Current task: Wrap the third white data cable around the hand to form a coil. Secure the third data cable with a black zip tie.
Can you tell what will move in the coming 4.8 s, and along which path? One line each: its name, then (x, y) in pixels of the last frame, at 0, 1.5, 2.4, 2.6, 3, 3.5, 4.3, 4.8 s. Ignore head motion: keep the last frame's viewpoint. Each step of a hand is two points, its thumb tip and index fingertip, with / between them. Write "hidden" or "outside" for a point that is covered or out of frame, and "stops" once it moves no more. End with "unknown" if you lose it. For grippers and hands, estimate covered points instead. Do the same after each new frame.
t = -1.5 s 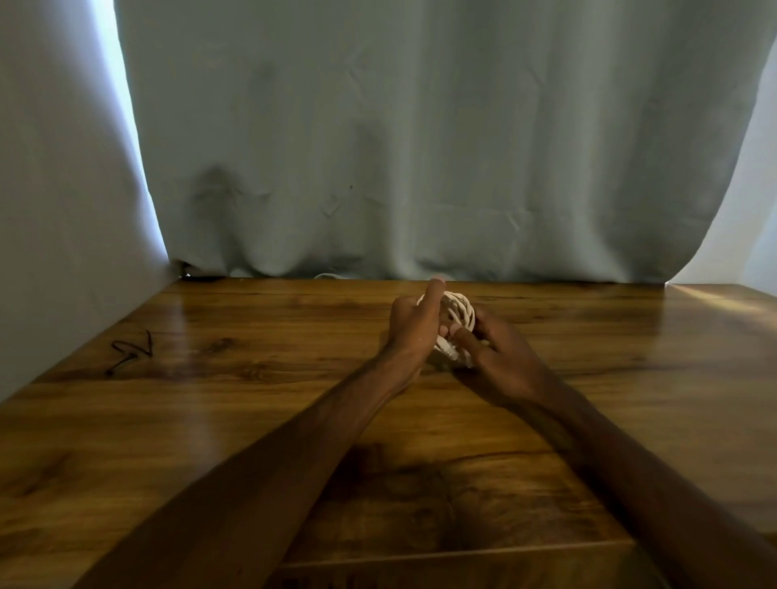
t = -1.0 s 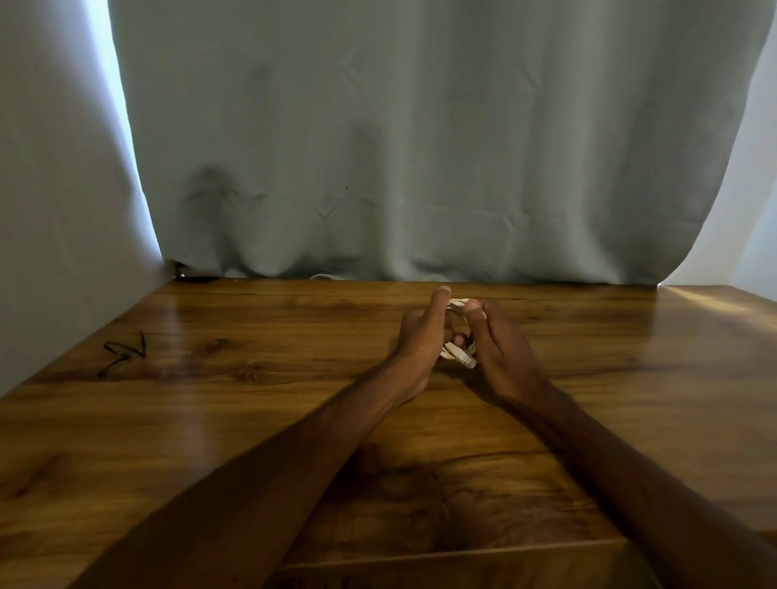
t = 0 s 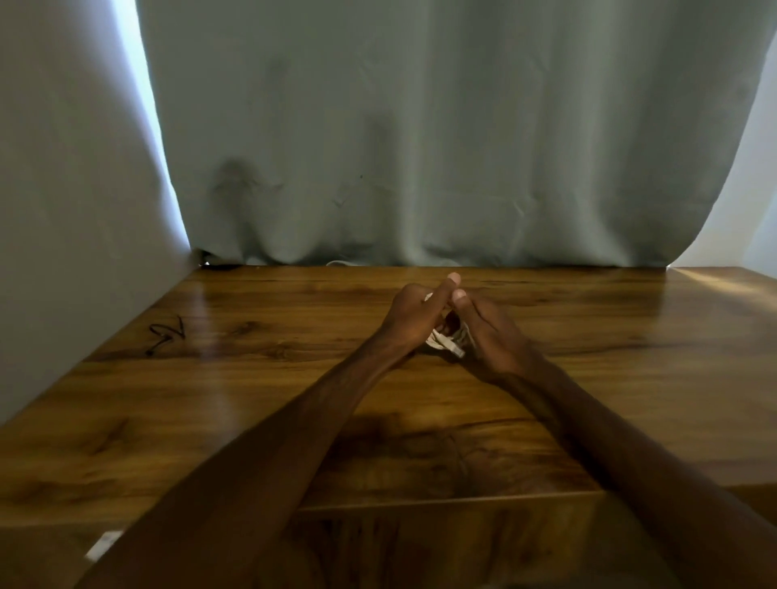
coiled white data cable: (446, 327) (200, 266) (319, 282) (324, 284) (312, 282) (344, 280) (342, 281) (348, 285)
black zip tie: (165, 334) (274, 314) (328, 322) (323, 323) (332, 315) (333, 291) (332, 328) (349, 329)
left hand: (457, 273)/(451, 320) (167, 245)/(185, 260) (293, 259)/(309, 277) (299, 253)/(317, 281) (287, 249)/(306, 275) (321, 248)/(336, 281) (324, 258)/(336, 283) (336, 260)/(343, 279)
right hand: (456, 291)/(436, 310) (280, 311)/(272, 315) (350, 313)/(343, 304) (340, 316)/(332, 310) (337, 297)/(329, 293) (344, 296)/(337, 301) (340, 292)/(335, 287) (342, 288)/(361, 282)

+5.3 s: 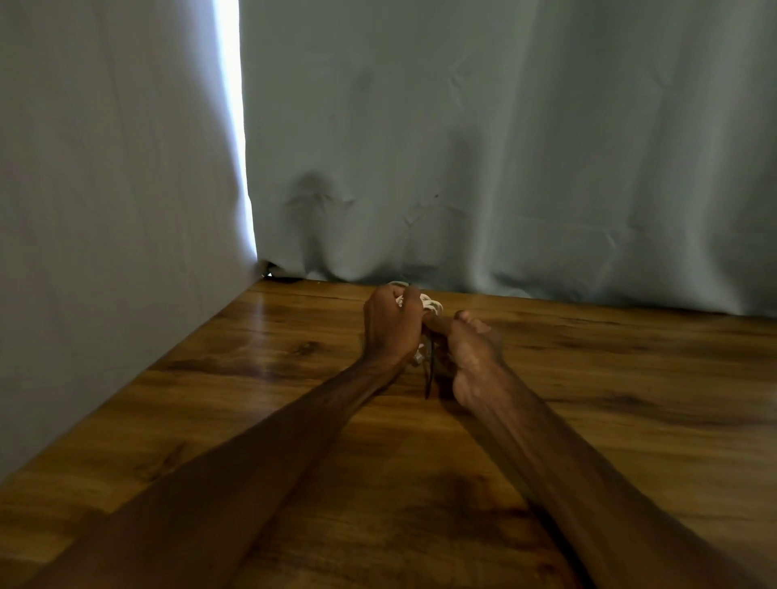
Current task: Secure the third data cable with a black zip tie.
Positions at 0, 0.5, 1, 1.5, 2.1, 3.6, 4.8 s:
coiled white data cable: (421, 316) (406, 314) (402, 333) (432, 345) (432, 348) (422, 346) (433, 352)
black zip tie: (430, 359) (400, 319) (426, 302) (468, 300) (453, 307) (421, 306) (438, 294)
left hand: (409, 284)/(417, 296) (392, 277)/(396, 286) (395, 285)/(400, 298) (434, 300)/(436, 309) (434, 304)/(438, 314) (411, 290)/(421, 302) (424, 299)/(427, 325)
right hand: (418, 316)/(441, 313) (416, 346)/(413, 326) (433, 304)/(416, 286) (479, 276)/(480, 267) (474, 295)/(469, 285) (421, 332)/(423, 311) (448, 278)/(440, 270)

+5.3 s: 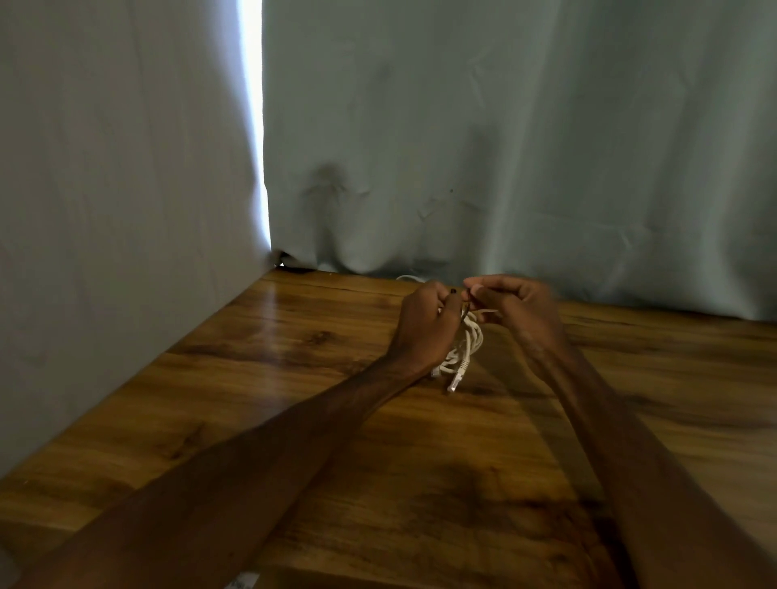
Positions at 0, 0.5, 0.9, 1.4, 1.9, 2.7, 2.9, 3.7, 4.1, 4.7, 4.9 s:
coiled white data cable: (460, 347) (455, 342) (452, 344) (426, 338) (416, 340) (417, 331) (410, 330) (445, 340) (459, 335) (446, 333) (447, 331)
black zip tie: (463, 302) (462, 303) (449, 311) (435, 321) (420, 330) (413, 309) (421, 305) (456, 286) (466, 290) (461, 303) (463, 302)
left hand: (452, 292)/(456, 308) (453, 289)/(455, 299) (452, 292)/(454, 313) (418, 282)/(424, 308) (407, 283)/(414, 303) (399, 284)/(409, 297) (387, 279)/(397, 290) (429, 288)/(436, 310) (454, 287)/(462, 297) stops
right hand: (478, 292)/(469, 283) (465, 311)/(460, 299) (463, 328)/(451, 314) (431, 316)/(439, 304) (429, 339)/(419, 337) (427, 311)/(419, 307) (417, 316)/(407, 309) (449, 295)/(453, 282) (470, 284)/(472, 280) (470, 288)/(471, 285) (471, 287)/(470, 293)

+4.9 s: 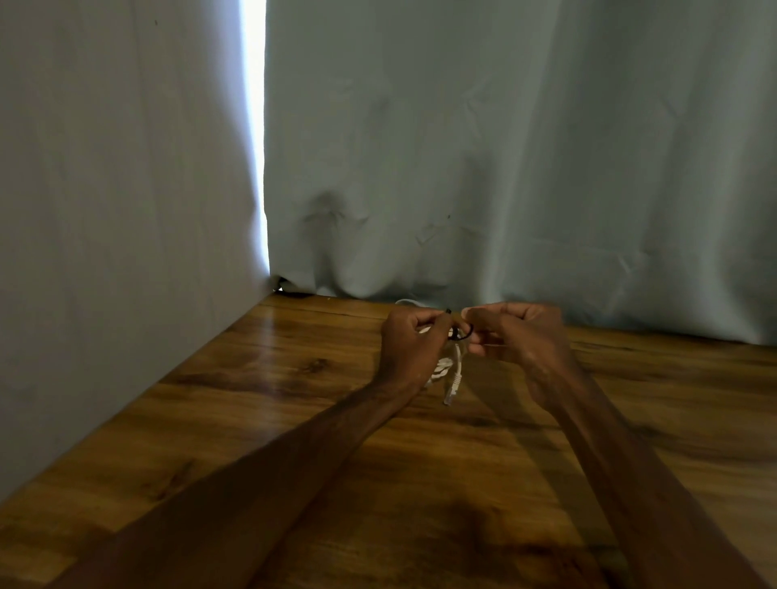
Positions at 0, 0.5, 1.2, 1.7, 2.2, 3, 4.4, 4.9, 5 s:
coiled white data cable: (446, 359) (453, 362) (449, 363) (448, 363) (447, 360) (451, 363) (464, 369) (459, 368) (458, 366)
black zip tie: (461, 330) (465, 333) (462, 333) (462, 333) (464, 338) (465, 334) (476, 329) (475, 322) (475, 317)
left hand: (447, 316)/(459, 323) (455, 317)/(466, 324) (451, 315)/(462, 322) (449, 316)/(461, 325) (459, 319)/(472, 326) (459, 323)/(473, 335) (465, 328)/(459, 359) stops
right hand: (469, 316)/(468, 321) (470, 316)/(469, 324) (470, 317)/(469, 325) (470, 319)/(469, 324) (469, 322)/(464, 319) (481, 313)/(471, 314) (500, 302)/(490, 307) (489, 300)/(482, 299) (486, 301)/(482, 297)

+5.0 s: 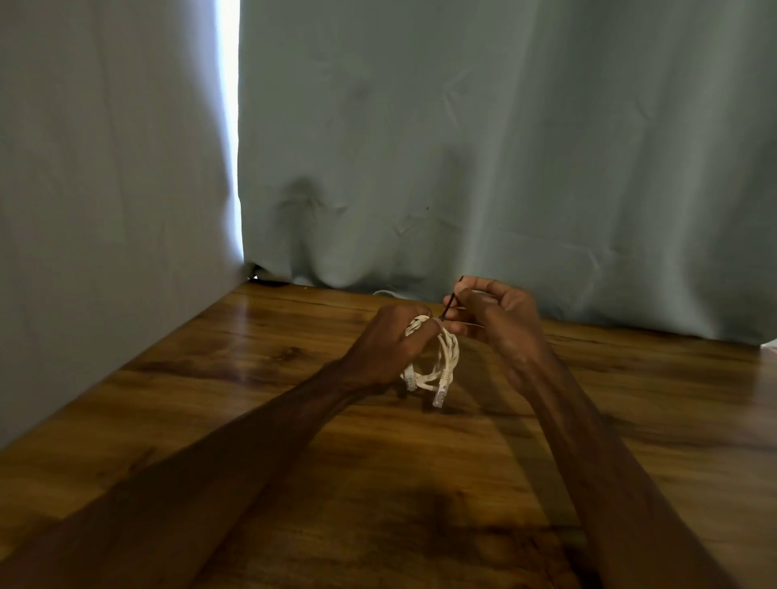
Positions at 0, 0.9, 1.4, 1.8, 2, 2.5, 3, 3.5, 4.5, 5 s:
coiled white data cable: (430, 355) (434, 343) (423, 333) stops
black zip tie: (448, 307) (449, 296) (441, 297) (446, 298) (444, 298) (443, 292) (442, 295) stops
left hand: (436, 318)/(429, 345) (442, 308)/(434, 333) (432, 305)/(425, 317) (445, 310)/(434, 317) stops
right hand: (459, 291)/(455, 287) (459, 287)/(456, 285) (466, 302)/(452, 292) (459, 296)/(460, 281) (456, 294)/(456, 280) (456, 294)/(457, 281) (450, 296)/(452, 285) (445, 300)/(453, 293) stops

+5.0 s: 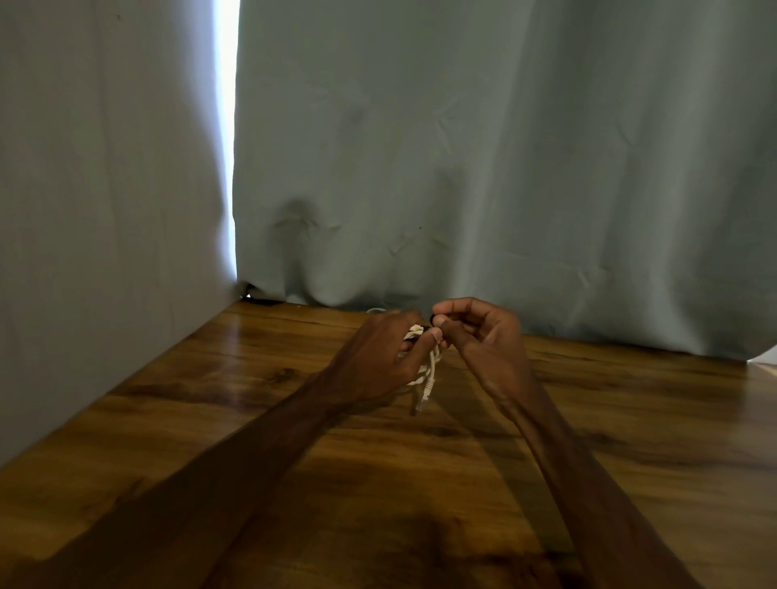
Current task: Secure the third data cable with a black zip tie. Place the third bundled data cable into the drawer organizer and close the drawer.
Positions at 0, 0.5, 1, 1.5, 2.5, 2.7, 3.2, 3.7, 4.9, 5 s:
coiled white data cable: (421, 357) (417, 357) (413, 350) (415, 353) (433, 352) (454, 378) (740, 500) outside outside outside
black zip tie: (431, 319) (430, 319) (420, 308) (415, 320) (442, 326) (469, 350) (764, 457) outside hidden hidden
left hand: (438, 328)/(427, 341) (434, 326)/(421, 342) (421, 310)/(420, 335) (411, 305)/(425, 334) (421, 333)/(421, 338) (444, 356)/(442, 354) (675, 443)/(679, 442) outside outside outside
right hand: (440, 323)/(437, 313) (439, 324)/(438, 310) (434, 325)/(427, 315) (426, 338)/(422, 327) (450, 342)/(443, 348) (468, 375)/(468, 371) (774, 508)/(766, 488) outside outside outside

